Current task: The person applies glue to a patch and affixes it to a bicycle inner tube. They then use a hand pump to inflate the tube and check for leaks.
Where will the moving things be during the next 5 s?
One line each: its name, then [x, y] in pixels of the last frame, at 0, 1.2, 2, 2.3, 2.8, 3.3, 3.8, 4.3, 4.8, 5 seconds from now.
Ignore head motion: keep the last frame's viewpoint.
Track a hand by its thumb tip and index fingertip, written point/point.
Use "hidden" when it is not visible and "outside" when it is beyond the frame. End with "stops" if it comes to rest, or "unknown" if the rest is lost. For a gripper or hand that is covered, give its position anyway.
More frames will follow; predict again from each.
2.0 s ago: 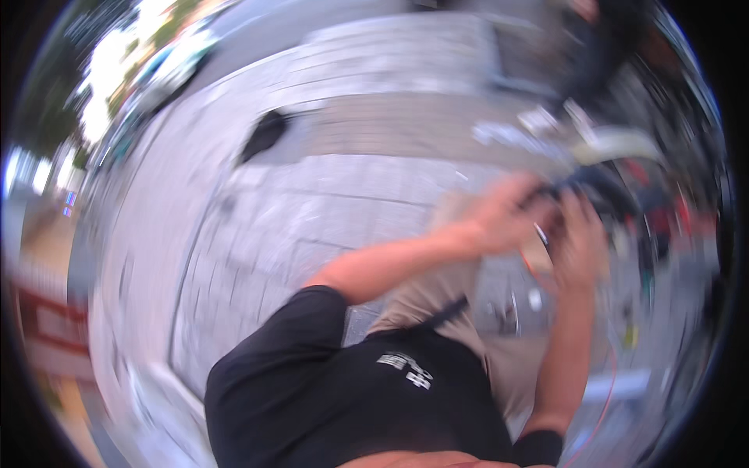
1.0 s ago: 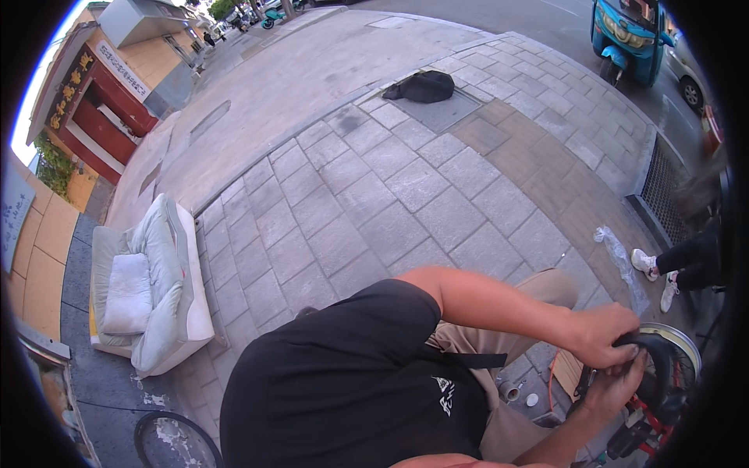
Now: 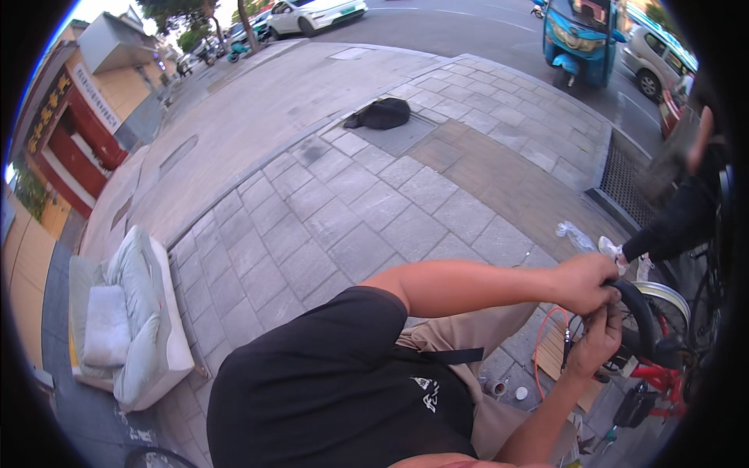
left hand: [611, 299]/[602, 292] [608, 287]/[594, 288] [597, 293]/[592, 290] [601, 291]/[597, 281] [601, 298]/[596, 298] [602, 293]/[599, 288] [596, 287]/[595, 280] [598, 281]/[597, 276] [600, 273]/[597, 280] [603, 270]/[598, 280]
right hand: [606, 304]/[602, 301] [590, 298]/[589, 303] [604, 299]/[597, 290] [607, 300]/[599, 292] [611, 300]/[601, 296] [607, 300]/[596, 294] [602, 295]/[597, 284] [601, 293]/[596, 285] [588, 286]/[583, 284] [588, 284]/[582, 283]

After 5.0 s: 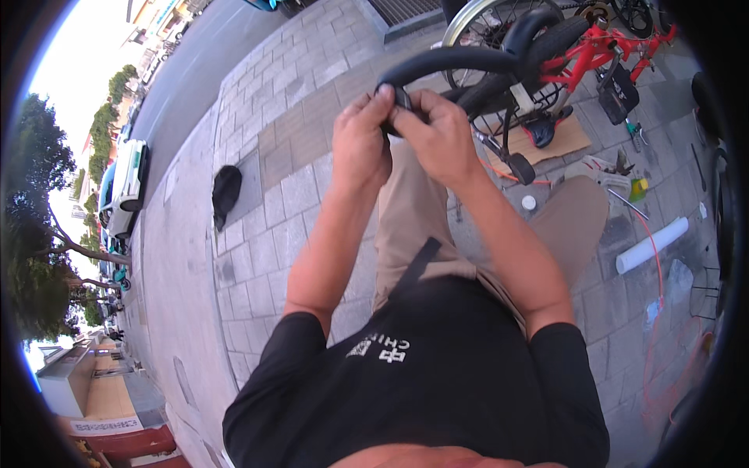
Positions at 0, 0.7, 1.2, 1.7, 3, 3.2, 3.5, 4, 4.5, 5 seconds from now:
black bicycle inner tube: [445, 58] [442, 56] [437, 55] [443, 55] [440, 3] [431, 4] [422, 7] [413, 1] outside outside
tire inflator with round pressure gauge: [518, 167] [518, 167] [516, 167] [510, 167] [559, 172] [582, 187] [642, 204] [666, 153] [663, 156] [617, 165]
left hand: [386, 88]/[398, 97] [387, 92]/[389, 96] [388, 85]/[389, 90] [395, 94]/[390, 91] [421, 88]/[418, 75] [406, 80]/[409, 72] [401, 69]/[389, 58] [441, 88]/[443, 82] [438, 84]/[433, 83] outside
right hand: [395, 111]/[396, 115] [401, 106]/[389, 103] [521, 118]/[518, 125] [518, 106]/[505, 122] [529, 168]/[523, 157] [559, 190]/[548, 170] [622, 220]/[603, 174] [651, 165]/[630, 133] [637, 186]/[612, 144] [586, 187]/[583, 161]

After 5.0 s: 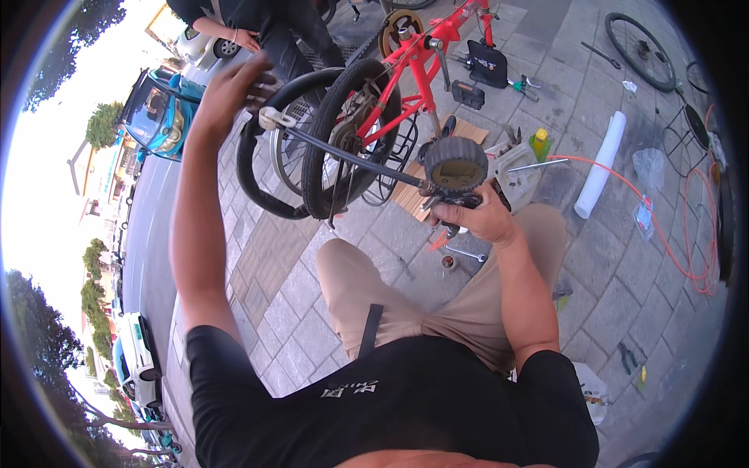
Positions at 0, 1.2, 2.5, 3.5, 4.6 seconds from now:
black bicycle inner tube: [249, 138] [249, 138] [241, 138] [274, 82] [250, 148]
tire inflator with round pressure gauge: [452, 171] [466, 155] [430, 175] [434, 174] [390, 191]
left hand: [263, 58]/[272, 69] [251, 100]/[246, 91] [266, 146]/[260, 153] [295, 108]/[282, 88] [275, 88]/[272, 106]
right hand: [440, 210]/[431, 187] [444, 194]/[433, 184] [413, 204]/[405, 193] [412, 203]/[404, 191] [285, 118]/[305, 103]

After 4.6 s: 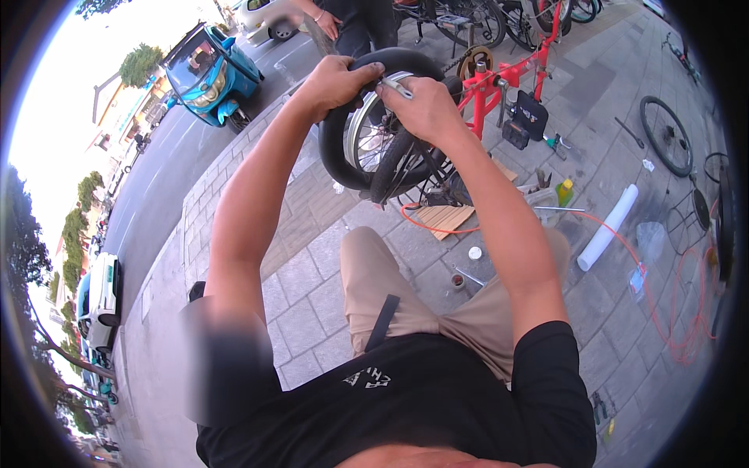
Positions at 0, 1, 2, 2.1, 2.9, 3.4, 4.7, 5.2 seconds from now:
black bicycle inner tube: [336, 111] [339, 98] [369, 105] [369, 105] [374, 107] [370, 105] stops
left hand: [380, 69]/[366, 84] [343, 112]/[340, 117] [374, 157]/[361, 150] [375, 158]/[361, 150] [377, 159]/[364, 150] [375, 158]/[360, 149] [360, 162]/[341, 145] [362, 159]/[344, 144]
right hand: [383, 96]/[397, 92] [585, 254]/[588, 254] [412, 67]/[417, 53] [412, 66]/[417, 51] [414, 61]/[416, 45] [415, 64]/[418, 47] stops

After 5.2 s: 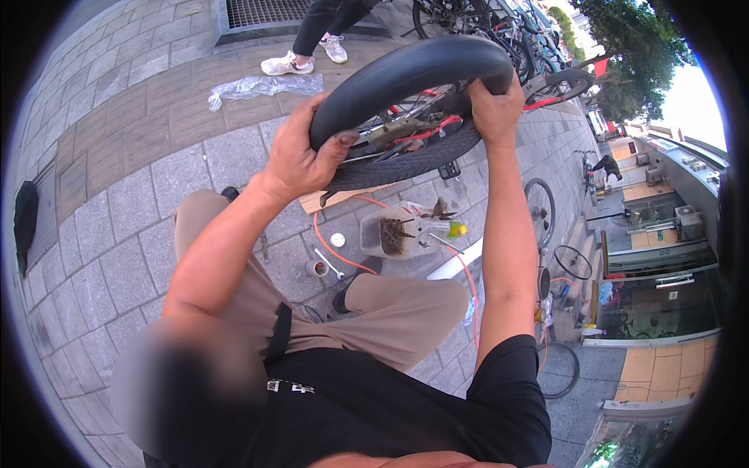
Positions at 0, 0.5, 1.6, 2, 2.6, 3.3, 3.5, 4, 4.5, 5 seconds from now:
black bicycle inner tube: [398, 71] [402, 69] [425, 25] [435, 25] [458, 55] [337, 103] [361, 103] [369, 128] stops
small metal valve tool: hidden hidden hidden hidden hidden [449, 195] [455, 184] [433, 146] [426, 146] [425, 148]
left hand: [355, 139]/[337, 96] [355, 138]/[337, 96] [415, 62]/[374, 19] [395, 45]/[363, 30] [453, 92]/[436, 18] [454, 92]/[401, 78] [451, 97]/[403, 105] [435, 107]/[406, 119] [430, 111]/[403, 127] [435, 117]/[406, 128]
right hand: [464, 72]/[483, 56] [469, 70]/[482, 60] [435, 246]/[437, 242] [412, 252]/[414, 245] [410, 242]/[409, 238] [447, 199]/[444, 194] [458, 190]/[452, 182] [439, 159]/[428, 149] [432, 158]/[423, 149] [428, 161]/[426, 150]

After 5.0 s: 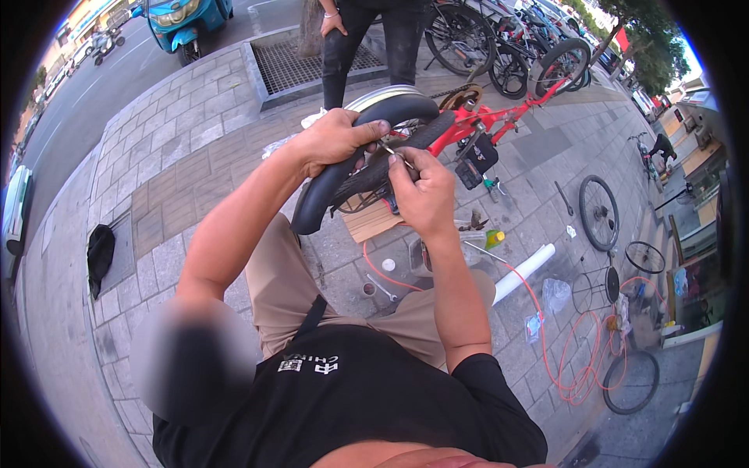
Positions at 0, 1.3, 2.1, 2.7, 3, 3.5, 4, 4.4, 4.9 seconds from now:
black bicycle inner tube: [348, 152] [351, 148] [351, 152] [359, 146] [364, 135] [364, 134] [370, 126] [373, 123] [376, 123]
small metal valve tool: [392, 153] [412, 152] [403, 150] [396, 154] [395, 158] [389, 157] stops
right hand: [395, 162]/[396, 155] [412, 155]/[405, 151] [402, 151]/[405, 148] [399, 166]/[399, 160] [398, 169]/[400, 162] [392, 168]/[391, 162] stops

